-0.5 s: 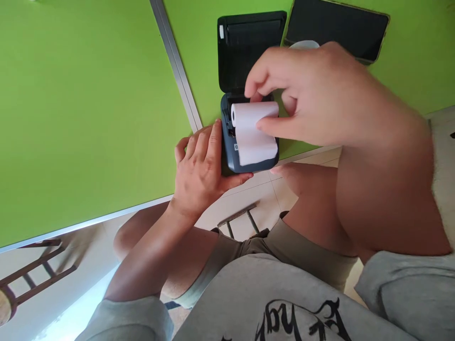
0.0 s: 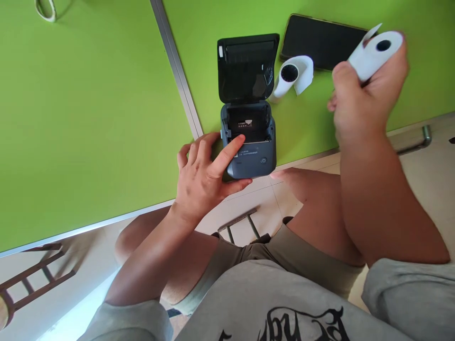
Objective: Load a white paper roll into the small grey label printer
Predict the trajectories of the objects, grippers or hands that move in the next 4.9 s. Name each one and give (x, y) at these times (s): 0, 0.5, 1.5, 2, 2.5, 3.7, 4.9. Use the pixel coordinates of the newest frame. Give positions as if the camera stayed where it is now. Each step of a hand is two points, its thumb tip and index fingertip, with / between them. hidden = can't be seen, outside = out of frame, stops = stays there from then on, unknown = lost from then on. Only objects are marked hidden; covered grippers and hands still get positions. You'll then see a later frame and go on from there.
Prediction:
white paper roll with narrow core: (374, 55) (340, 75) (346, 78) (349, 80) stops
white paper roll with wide black core: (287, 79) (287, 79) (287, 79) (285, 109) (274, 93) (245, 109) (249, 136)
left hand: (253, 179)/(240, 137) (252, 178)/(240, 143) (250, 177)/(235, 139) (249, 175)/(236, 139) (249, 174)/(234, 138) (248, 172)/(226, 128) (248, 174)/(246, 145)
right hand: (336, 69)/(338, 45) (316, 94)/(327, 62) (281, 94)/(276, 70) (281, 119)/(266, 102) (269, 116)/(275, 82) (253, 119)/(250, 108) (297, 67)/(273, 41)

